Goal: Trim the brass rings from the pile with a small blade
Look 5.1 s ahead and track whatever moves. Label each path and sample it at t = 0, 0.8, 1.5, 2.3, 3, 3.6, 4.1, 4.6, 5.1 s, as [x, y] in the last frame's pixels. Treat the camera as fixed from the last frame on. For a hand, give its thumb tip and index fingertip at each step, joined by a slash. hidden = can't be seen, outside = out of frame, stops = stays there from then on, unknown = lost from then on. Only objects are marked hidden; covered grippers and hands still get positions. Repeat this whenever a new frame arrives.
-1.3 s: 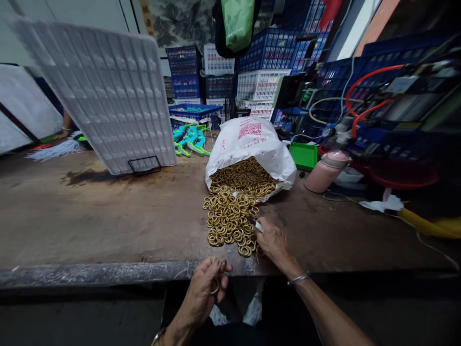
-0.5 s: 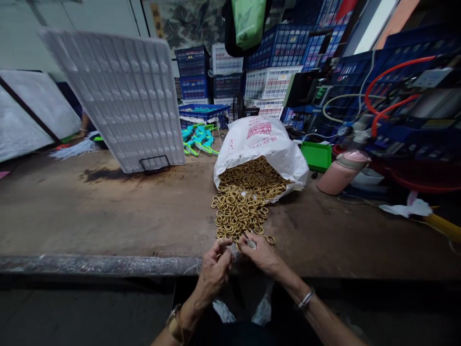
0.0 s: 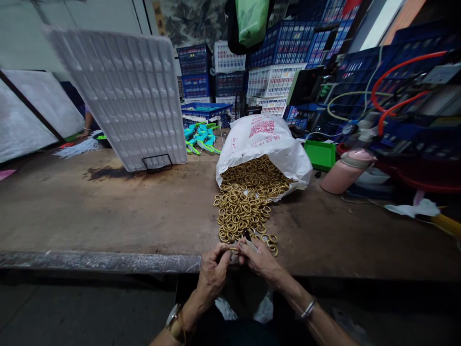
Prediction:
small blade with white handle: [251, 244] [248, 250] [274, 234] [276, 233] [245, 244] [245, 243] [244, 244] [238, 252] [267, 229]
brass ring: hidden hidden hidden hidden [235, 258] [231, 247] [231, 244] [230, 247] [234, 251]
left hand: [232, 252]/[238, 252] [230, 250]/[232, 262] [230, 256]/[235, 268] [237, 253]/[237, 262] [230, 259]/[240, 257] [231, 244]/[231, 253] [233, 245]/[231, 254] [232, 245]/[230, 251] [231, 252]/[231, 260]
right hand: [237, 243]/[240, 255] [240, 248]/[241, 258] [276, 238]/[271, 238] [269, 237]/[273, 242] [240, 260]/[241, 260] [232, 242]/[235, 251] [231, 242]/[232, 250] [242, 255]/[237, 257] [272, 234]/[266, 233]

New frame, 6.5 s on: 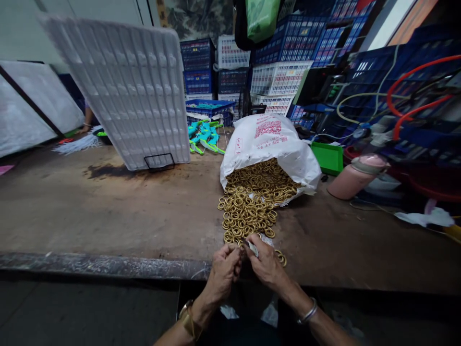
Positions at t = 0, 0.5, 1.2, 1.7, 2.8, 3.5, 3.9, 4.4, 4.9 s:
small blade with white handle: [252, 247] [251, 248] [245, 255] [282, 244] [258, 244] [254, 248] [257, 249] [254, 247] [294, 264]
brass ring: hidden hidden hidden hidden [245, 244] [242, 247] [245, 252] [242, 256] hidden
left hand: [242, 247]/[241, 254] [239, 253]/[240, 261] [239, 252]/[237, 262] [234, 253]/[238, 262] [247, 245]/[246, 245] [243, 250]/[243, 257] [243, 252]/[241, 260] [244, 258]/[241, 267] [240, 255]/[242, 262]
right hand: [247, 247]/[246, 249] [241, 244]/[246, 254] [255, 262]/[245, 255] [277, 243]/[280, 252] [249, 240]/[250, 247] [243, 243]/[246, 255] [249, 246]/[251, 257] [267, 254]/[259, 249] [288, 264]/[290, 261]

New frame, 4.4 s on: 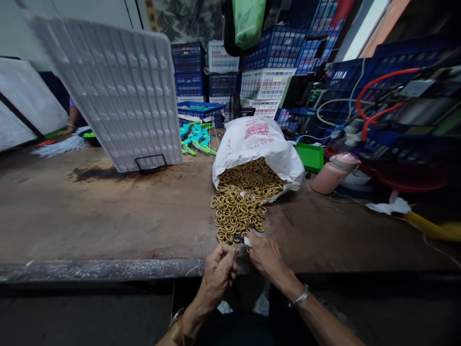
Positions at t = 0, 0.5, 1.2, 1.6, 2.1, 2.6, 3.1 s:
small blade with white handle: [246, 241] [282, 254] [262, 252] [248, 251] [249, 244] [249, 245] [238, 253]
brass ring: hidden hidden [253, 251] [237, 249] [235, 250] [235, 251] [232, 246]
left hand: [235, 251]/[233, 260] [232, 248]/[234, 255] [239, 249]/[241, 254] [233, 248]/[233, 257] [236, 249]/[237, 257] [233, 249]/[234, 259] [233, 245]/[230, 254]
right hand: [258, 247]/[250, 243] [276, 255]/[278, 252] [251, 250]/[251, 245] [236, 249]/[239, 252] [237, 242]/[240, 252] [238, 240]/[240, 251] [246, 258]/[235, 256]

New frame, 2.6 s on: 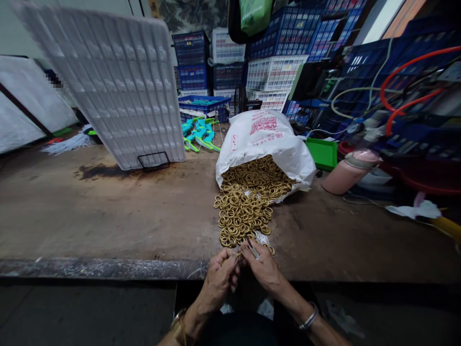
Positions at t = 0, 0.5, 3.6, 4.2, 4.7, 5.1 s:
small blade with white handle: [253, 250] [242, 257] hidden hidden [265, 262] [260, 272]
right hand: [242, 244]/[244, 256] [250, 263]/[238, 260] unknown

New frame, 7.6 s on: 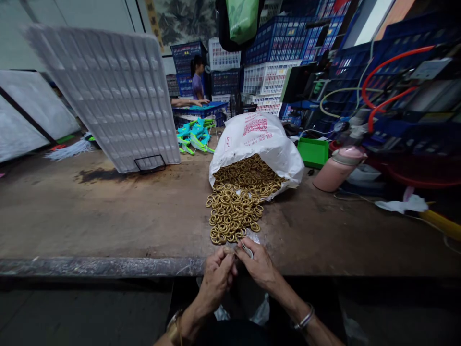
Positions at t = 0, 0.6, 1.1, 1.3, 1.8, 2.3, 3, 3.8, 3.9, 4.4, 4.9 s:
small blade with white handle: [247, 250] [239, 258] [266, 239] [263, 248] [255, 247] [258, 242] [250, 251] [241, 260] [241, 259] [247, 247] [247, 258]
brass ring: hidden hidden hidden hidden hidden [246, 256] [237, 252] [233, 256] [232, 257] [234, 257] [233, 261]
left hand: [234, 253]/[237, 266] [232, 250]/[231, 259] [227, 254]/[229, 267] [220, 251]/[225, 260] [226, 253]/[226, 260] [240, 256]/[243, 251] [236, 253]/[237, 261] [234, 253]/[231, 260] [233, 255]/[231, 264] [228, 253]/[232, 261] [227, 255]/[228, 260]
right hand: [236, 247]/[239, 256] [248, 265]/[239, 264] [266, 245]/[262, 247] [261, 249]/[260, 248] [258, 250]/[254, 249] [245, 248]/[249, 252] [236, 251]/[239, 259] [249, 267]/[240, 263] [253, 265]/[244, 259] [235, 251]/[237, 269] [236, 253]/[235, 258]

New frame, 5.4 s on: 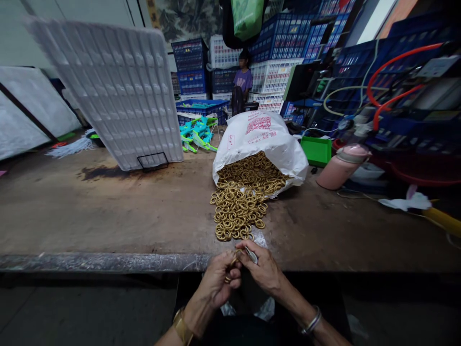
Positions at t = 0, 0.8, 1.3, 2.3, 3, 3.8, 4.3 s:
small blade with white handle: [251, 255] [249, 259] [260, 238] [256, 244] [253, 245] [250, 259] [256, 245]
handful of brass rings: [228, 277] [229, 279] [227, 285] [225, 262] hidden hidden [233, 279]
brass ring: [237, 255] [234, 259] [234, 266] hidden hidden hidden hidden
left hand: [237, 252]/[237, 255] [238, 255]/[238, 258] [237, 265]/[239, 261] [241, 253]/[239, 247] [241, 256]/[240, 262] [237, 257]/[236, 264] [235, 258]/[237, 269]
right hand: [239, 252]/[236, 250] [249, 260]/[243, 262] [266, 245]/[259, 242] [246, 251]/[248, 254] [240, 247]/[243, 257] [248, 259]/[244, 265] [261, 250]/[254, 248]

